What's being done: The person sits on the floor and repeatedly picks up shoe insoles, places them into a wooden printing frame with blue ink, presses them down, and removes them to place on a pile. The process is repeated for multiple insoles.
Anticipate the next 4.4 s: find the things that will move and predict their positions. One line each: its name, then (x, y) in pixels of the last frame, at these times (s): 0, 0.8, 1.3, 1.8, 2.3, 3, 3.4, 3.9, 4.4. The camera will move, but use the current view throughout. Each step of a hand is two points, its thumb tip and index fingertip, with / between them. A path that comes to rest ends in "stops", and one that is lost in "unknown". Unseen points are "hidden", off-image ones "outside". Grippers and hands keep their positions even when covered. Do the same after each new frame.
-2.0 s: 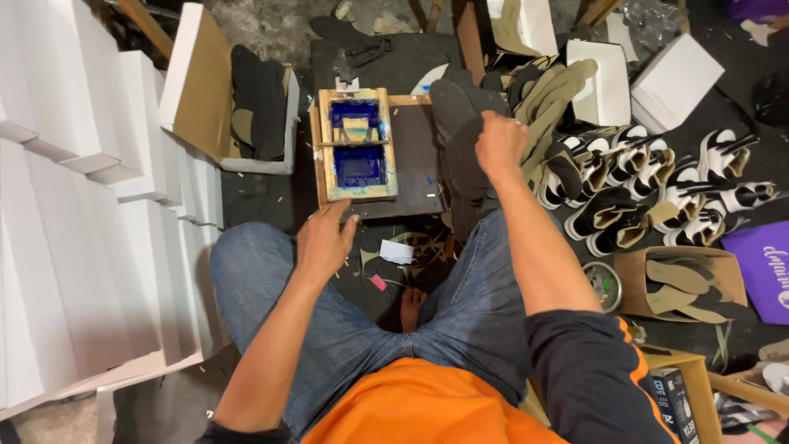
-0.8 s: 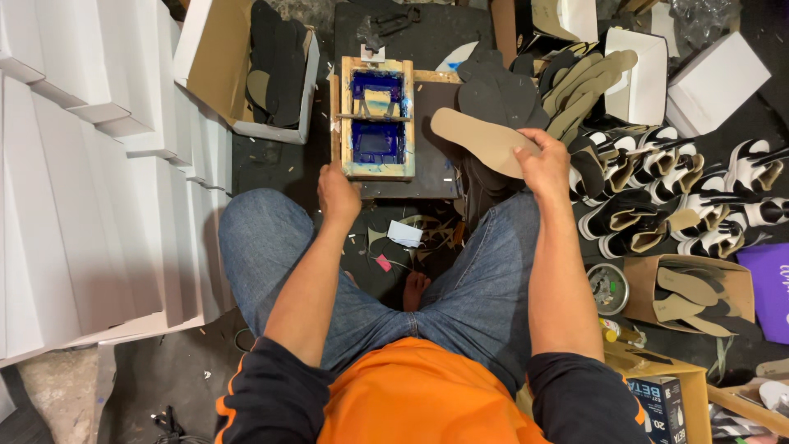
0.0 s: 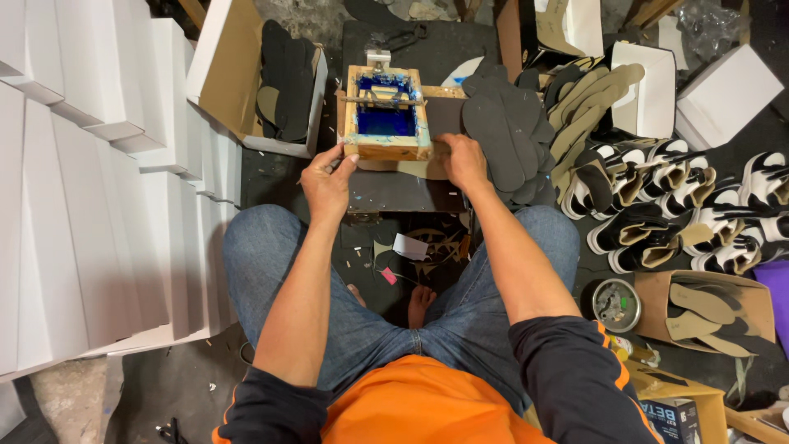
wooden screen printing frame: (386, 112) (384, 114) (384, 113) (383, 128) (381, 131) stops
small wooden squeegee: (385, 95) (385, 95) (385, 95) (385, 95) (342, 95) (338, 130) (361, 126) (376, 144) (366, 123)
left hand: (356, 157)/(342, 143) (356, 161)/(341, 145) (358, 162)/(342, 147) (358, 191)/(349, 177) (366, 193)/(350, 188) (368, 193)/(349, 188) (368, 192)/(350, 188) (368, 193)/(350, 187) (362, 203)/(351, 195)
right hand: (444, 156)/(436, 139) (440, 153)/(436, 136) (442, 152)/(438, 136) (415, 120)/(407, 109) (389, 126)/(386, 112) (380, 144)/(372, 149) (391, 143)/(393, 152) (398, 153)/(401, 149) (391, 135)/(387, 113)

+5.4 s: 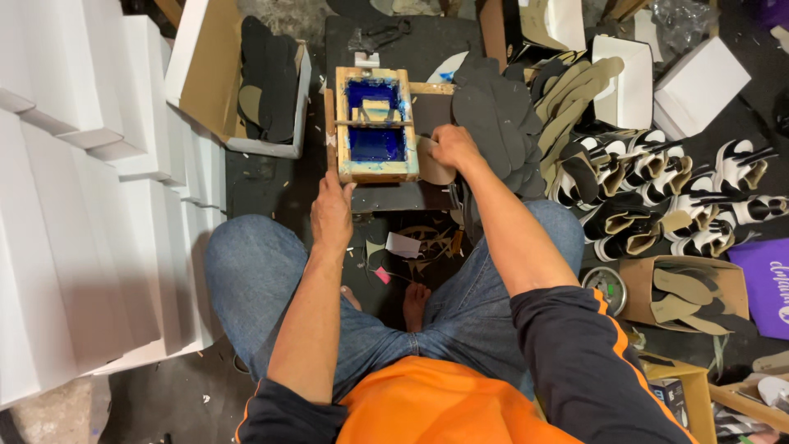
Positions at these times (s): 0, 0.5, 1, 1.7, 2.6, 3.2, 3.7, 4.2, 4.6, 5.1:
tan and black insole: (427, 162) (467, 115) (420, 94) (248, 91) stops
tan and black insole: hidden hidden hidden (480, 89) (490, 81) (431, 171) (419, 165) (420, 164) (425, 147) (425, 147)
left hand: (352, 186)/(336, 173) (350, 189)/(335, 182) (348, 191)/(335, 183) (347, 187)/(334, 186) (345, 172)/(334, 162) (350, 166)/(336, 154) (349, 161)/(336, 151) (346, 163)/(336, 150) (346, 178)/(335, 165) (358, 192)/(339, 182)
right hand: (432, 156)/(433, 145) (490, 125)/(488, 117) (442, 111)/(444, 103) (464, 121)/(475, 113) (504, 98)/(504, 90) (418, 149)/(411, 143) (417, 186)/(423, 159) (412, 184)/(422, 161) (434, 145)/(433, 111) (374, 122)/(367, 111)

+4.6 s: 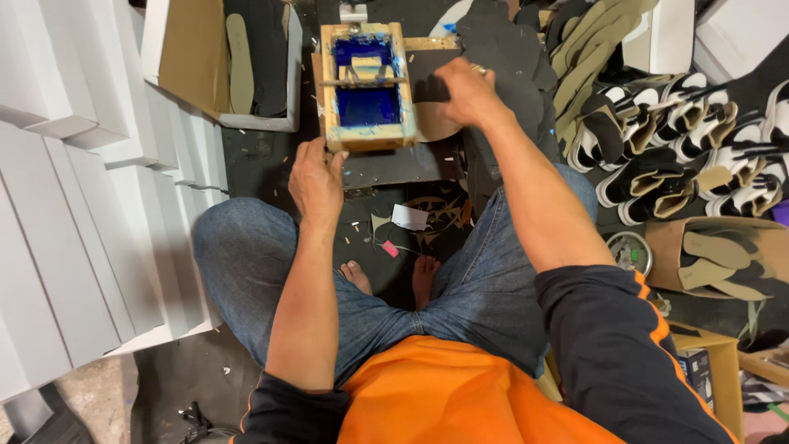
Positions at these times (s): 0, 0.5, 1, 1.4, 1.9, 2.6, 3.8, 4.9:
wooden screen printing frame: (367, 85) (365, 99) stops
small wooden squeegee: (366, 72) (349, 82) (334, 113) (344, 111) (328, 117) (331, 78) (349, 80) (349, 80)
tan and black insole: (427, 122) (427, 122) (427, 122) (427, 122) (427, 122) (427, 122) (452, 48) (256, 88)
left hand: (343, 157)/(330, 143) (357, 169)/(337, 160) (358, 170)/(336, 159) (359, 169)/(337, 157) (357, 169)/(343, 160) (356, 181)/(339, 158) (345, 171)/(336, 151) (340, 172)/(327, 149)
right hand: (437, 112)/(435, 74) (372, 90)/(364, 79) (350, 124)/(355, 123) (367, 117)/(379, 123) (371, 111)/(367, 127) (373, 77)/(364, 72) (500, 64)/(497, 58) (483, 98)/(497, 72)

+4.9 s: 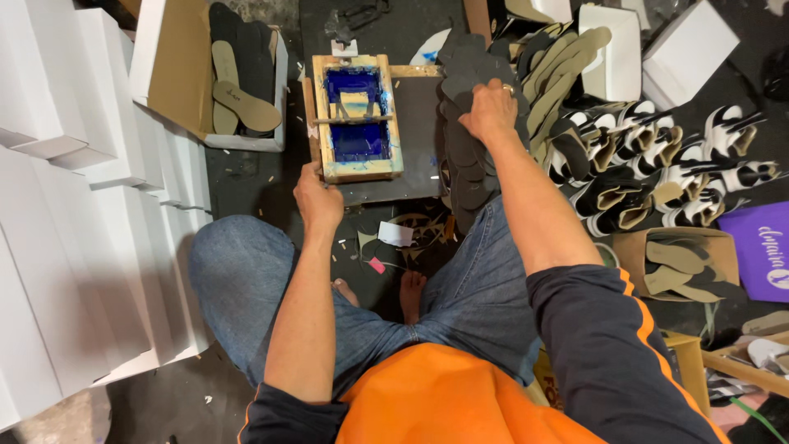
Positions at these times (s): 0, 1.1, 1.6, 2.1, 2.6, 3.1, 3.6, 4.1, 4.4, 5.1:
small wooden squeegee: (354, 107) (354, 107) (354, 107) (354, 107) (348, 111) (349, 132) (350, 132) (373, 135) (352, 115) (352, 107)
tan and black insole: (472, 89) (417, 151) (411, 151) (412, 150) (407, 133) (407, 133) (407, 133) (407, 133) (407, 133) (413, 140)
left hand: (332, 187)/(320, 165) (328, 161)/(317, 150) (324, 156)/(316, 147) (323, 156)/(318, 148) (334, 184)/(333, 175) (340, 182)/(332, 179) (344, 185)/(330, 180) (345, 183)/(330, 179) (350, 185)/(340, 182) (333, 183)/(327, 159)
right hand: (466, 118)/(478, 95) (425, 132)/(410, 122) (407, 144)/(403, 132) (425, 131)/(404, 118) (352, 142)/(345, 105) (362, 131)/(353, 134) (349, 147)/(354, 149) (375, 154)/(384, 150) (383, 111)/(350, 107) (426, 138)/(423, 118)

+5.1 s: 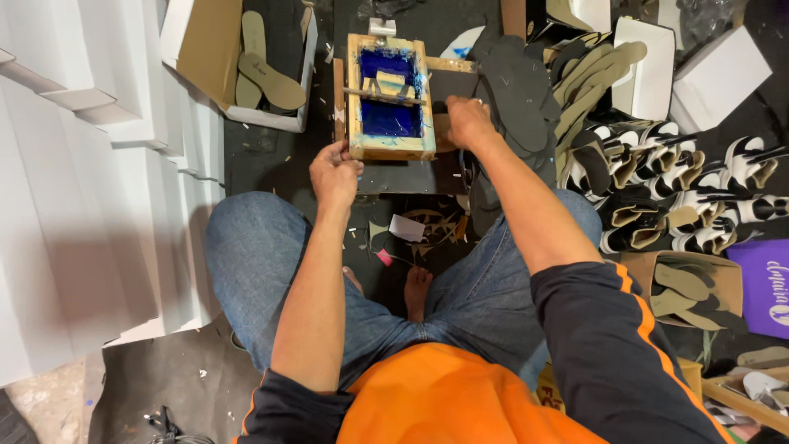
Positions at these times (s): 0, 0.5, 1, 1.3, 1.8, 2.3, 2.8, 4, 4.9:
small wooden squeegee: (390, 86) (390, 86) (390, 86) (390, 86) (390, 86) (390, 86) (390, 86) (390, 86) (387, 119)
tan and black insole: (443, 132) (477, 86) (378, 50) (296, 50) (270, 77) stops
tan and black insole: hidden hidden hidden hidden (519, 83) (526, 74) (469, 125) (444, 139) (444, 139)
left hand: (356, 166)/(353, 141) (342, 159)/(344, 149) (350, 173)/(354, 159) (357, 175)/(353, 161) (345, 174)/(344, 156) (348, 164)/(343, 154) (352, 134)/(346, 129) (352, 137)/(347, 132) (358, 163)/(350, 167)
right hand: (452, 131)/(452, 111) (517, 101)/(504, 94) (422, 76)/(417, 71) (350, 63)/(364, 44) (512, 116)/(528, 100) (537, 104)/(524, 104) (470, 109)/(458, 104) (445, 102)/(440, 97) (395, 117)/(380, 121)

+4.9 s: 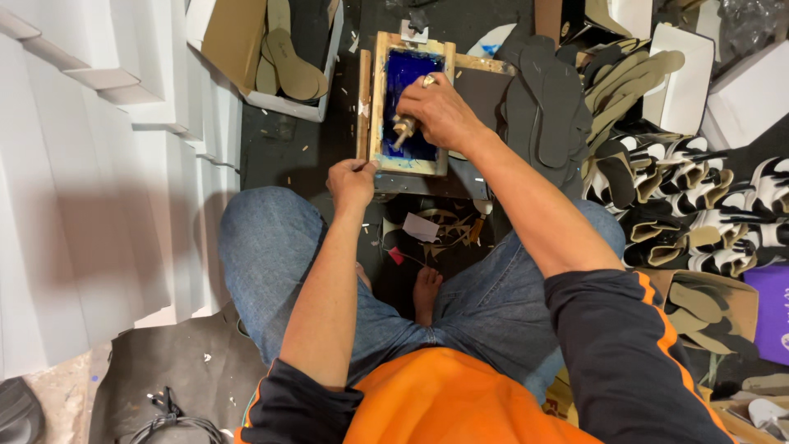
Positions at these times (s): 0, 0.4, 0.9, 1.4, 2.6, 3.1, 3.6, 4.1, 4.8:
small wooden squeegee: (411, 117) (403, 118) (424, 122) (404, 94) stops
tan and black insole: (457, 154) (457, 154) (457, 154) (457, 154) (499, 83) (339, 26) (318, 55) (301, 78) (301, 78)
tan and black insole: hidden hidden hidden hidden hidden hidden (548, 95) (558, 104) (476, 123)
left hand: (377, 160)/(368, 163) (377, 162)/(369, 165) (376, 162)/(370, 167) (389, 172)/(380, 166) (371, 154)/(368, 155) (367, 158)/(364, 157) (372, 161)/(370, 158) (370, 161)/(362, 157) (369, 153)/(368, 154)
right hand: (419, 115)/(404, 119) (412, 113)/(399, 129) (424, 127)/(429, 141) (424, 97)/(401, 81) (528, 93)/(528, 89) (384, 29)/(397, 16) (544, 119)/(557, 106) (545, 127)/(555, 113) (511, 119)/(498, 93)

